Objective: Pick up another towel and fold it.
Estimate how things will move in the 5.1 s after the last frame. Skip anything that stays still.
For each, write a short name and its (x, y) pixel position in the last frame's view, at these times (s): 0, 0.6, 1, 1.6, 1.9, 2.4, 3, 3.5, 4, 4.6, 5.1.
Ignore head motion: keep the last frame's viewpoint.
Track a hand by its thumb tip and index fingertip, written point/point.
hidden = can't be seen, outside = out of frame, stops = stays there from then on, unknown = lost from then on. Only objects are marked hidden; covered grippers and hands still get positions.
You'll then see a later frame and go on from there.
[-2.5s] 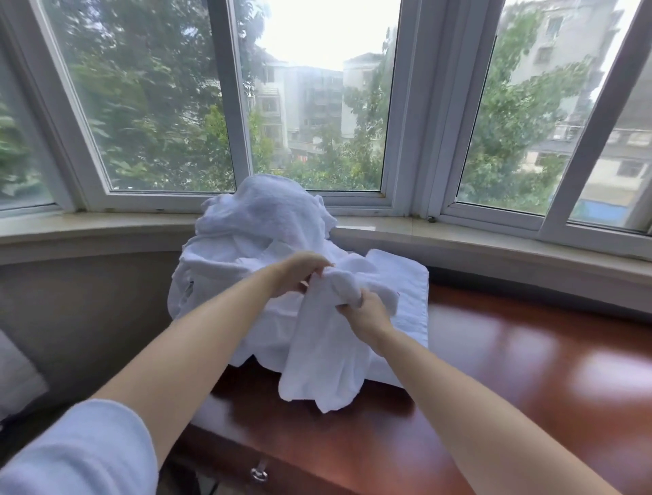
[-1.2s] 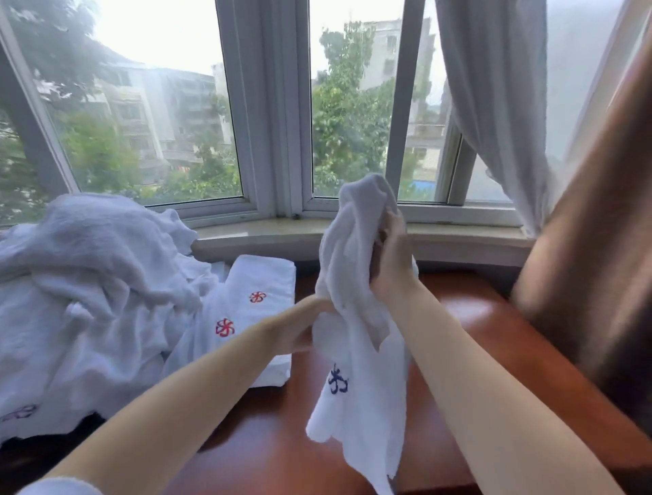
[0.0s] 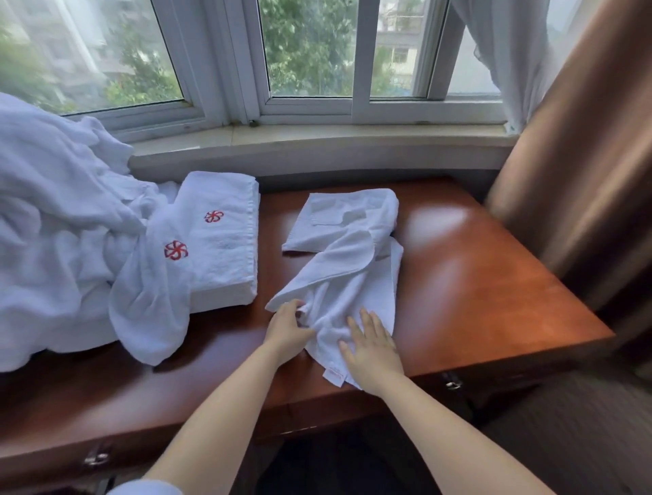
white towel with blue flower logo: (346, 270) (366, 272) (362, 279) (349, 317) (344, 313) (343, 309) (354, 267) (356, 263) (339, 283) (335, 296) (348, 275)
left hand: (309, 331)/(303, 303) (311, 332)/(345, 303) (329, 343)/(320, 328) (319, 302)/(311, 308) (323, 280)/(320, 266) (299, 252)/(301, 251) (288, 241)/(286, 242) (327, 199)/(327, 205) (313, 248)/(307, 248) (289, 235)/(289, 235) (266, 205)/(264, 203)
right hand: (342, 339)/(350, 312) (370, 337)/(367, 307) (366, 321)/(384, 323) (386, 304)/(389, 292) (377, 279)/(381, 283) (352, 247)/(339, 241) (407, 186)/(405, 198) (365, 149)/(347, 155) (343, 239)/(352, 244) (341, 240)/(363, 231) (394, 190)/(415, 164)

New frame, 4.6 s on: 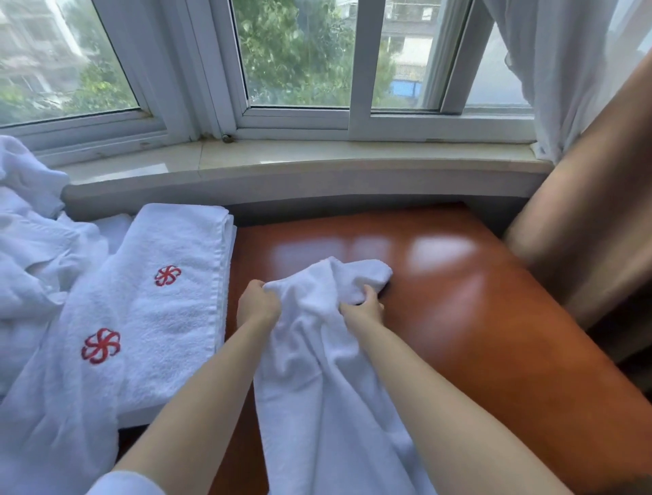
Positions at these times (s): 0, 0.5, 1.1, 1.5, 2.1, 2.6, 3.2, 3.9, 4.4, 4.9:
white towel with blue flower logo: (326, 378) (343, 359) (339, 348) (335, 341) (334, 295) (335, 377) (342, 409) (356, 399) (350, 397) (353, 412)
left hand: (268, 294)/(268, 291) (237, 260)/(235, 255) (265, 270)/(261, 245) (295, 284)/(287, 269) (286, 200)/(277, 195) (230, 286)/(243, 285) (234, 434)/(236, 449) (270, 460)/(264, 490) (254, 458)/(251, 463) (218, 429)/(226, 432)
right hand: (335, 303)/(362, 286) (404, 244)/(432, 210) (397, 259)/(398, 254) (367, 280)/(381, 266) (390, 200)/(392, 188) (424, 282)/(426, 275) (459, 469)/(472, 415) (535, 455)/(535, 415) (486, 425)/(509, 395) (506, 390)/(506, 382)

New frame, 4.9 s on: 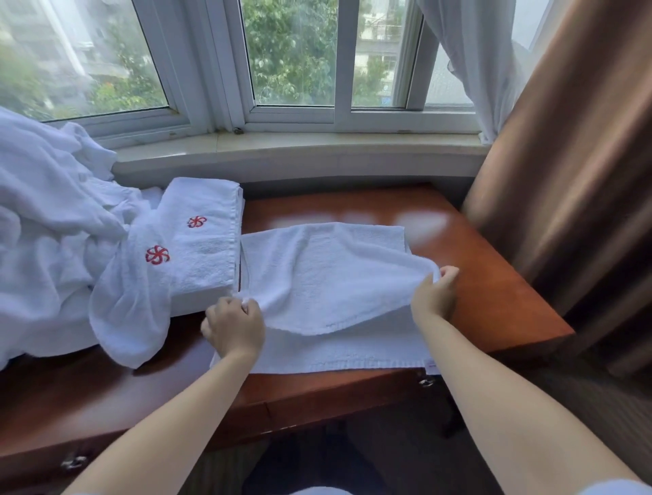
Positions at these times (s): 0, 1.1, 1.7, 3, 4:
white towel with blue flower logo: (331, 296) (336, 295) (365, 265) (359, 288) (355, 287)
left hand: (239, 304)/(244, 312) (250, 287)/(254, 307) (220, 143)/(212, 152) (259, 259)/(257, 252) (306, 275)/(294, 257)
right hand: (435, 280)/(436, 276) (456, 306)/(450, 311) (541, 159)/(519, 171) (485, 251)/(486, 243) (411, 270)/(428, 259)

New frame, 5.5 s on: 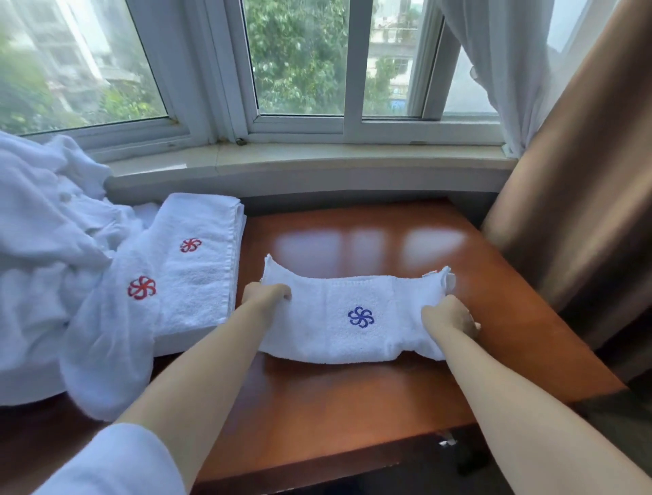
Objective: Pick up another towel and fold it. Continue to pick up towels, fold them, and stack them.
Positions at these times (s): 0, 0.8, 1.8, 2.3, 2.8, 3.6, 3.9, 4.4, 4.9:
white towel with blue flower logo: (354, 318) (156, 243) (149, 249) (107, 267) (107, 268) (188, 264) (179, 243) (171, 263) (135, 265)
white towel with red flower logo: (112, 332) (112, 332) (112, 332) (114, 344) (83, 355) (100, 333) (106, 326) (104, 321) (102, 316)
left hand: (289, 295)/(276, 293) (149, 265)/(151, 263) (133, 292)/(156, 285) (118, 324)/(136, 297) (73, 314)/(100, 313) (186, 207)/(179, 213) (171, 186)/(162, 192) (159, 245)/(167, 245) (105, 299)/(122, 276)
right hand: (435, 313)/(439, 310) (249, 155)/(245, 140) (196, 251)/(210, 240) (169, 238)/(178, 262) (125, 289)/(162, 310) (238, 209)/(243, 210) (223, 186)/(223, 183) (207, 246)/(225, 230) (168, 327)/(177, 295)

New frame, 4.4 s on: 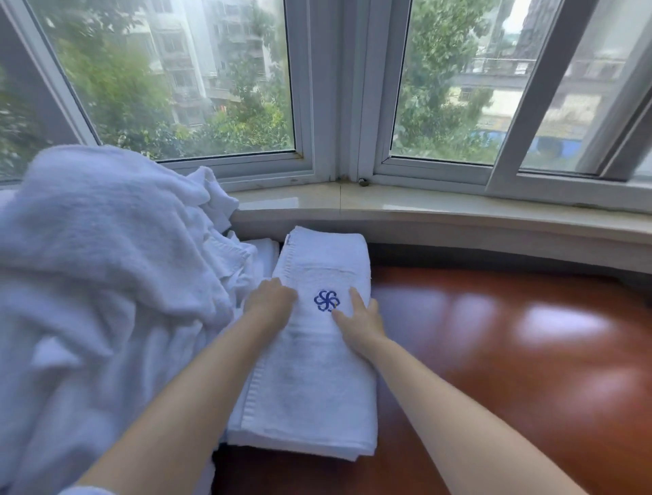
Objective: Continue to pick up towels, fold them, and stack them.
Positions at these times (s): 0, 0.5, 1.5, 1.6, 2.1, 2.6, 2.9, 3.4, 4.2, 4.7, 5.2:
white towel with blue flower logo: (314, 342) (314, 351) (294, 359) stops
white towel with red flower logo: (107, 225) (107, 225) (120, 212) (122, 211) (124, 213) (119, 214) (120, 246) (170, 347) (392, 406) (499, 346) (473, 403)
white towel with red flower logo: (225, 383) (226, 378) (195, 410) stops
left hand: (284, 300)/(288, 298) (234, 367)/(249, 336) (115, 244)/(75, 251) (107, 248)/(87, 262) (80, 282)/(60, 220) (65, 283)/(97, 263) (104, 357)/(114, 351) (32, 385)/(24, 364) (260, 440)/(251, 430) (471, 433)/(487, 397) (444, 492)/(446, 474)
right hand: (334, 309)/(351, 288) (302, 426)/(310, 377) (185, 368)/(188, 323) (197, 357)/(198, 318) (169, 328)/(180, 293) (162, 346)/(167, 308) (146, 309)/(161, 254) (161, 413)/(191, 337) (370, 411)/(374, 430) (624, 360)/(616, 359) outside/(531, 482)

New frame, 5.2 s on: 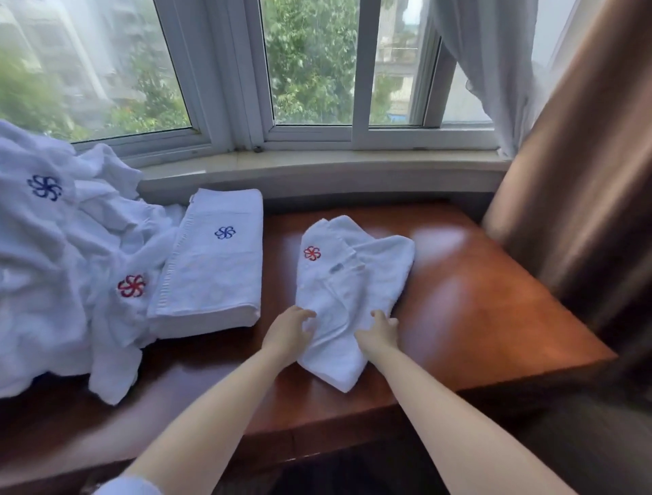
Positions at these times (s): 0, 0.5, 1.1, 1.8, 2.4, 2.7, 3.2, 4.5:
white towel with red flower logo: (348, 291) (351, 302) (355, 298) (372, 327) (356, 314) (359, 313) (368, 308) (354, 319)
left hand: (310, 326)/(314, 320) (308, 340)/(310, 343) (288, 299)/(280, 290) (301, 298)/(289, 295) (277, 240)/(275, 249) (314, 281)/(289, 286) (282, 331)/(291, 327) (269, 382)/(262, 381)
right hand: (363, 332)/(371, 315) (399, 343)/(385, 331) (367, 354)/(367, 326) (391, 316)/(393, 303) (380, 277)/(387, 261) (362, 282)/(362, 271) (315, 319)/(317, 326) (338, 388)/(322, 374)

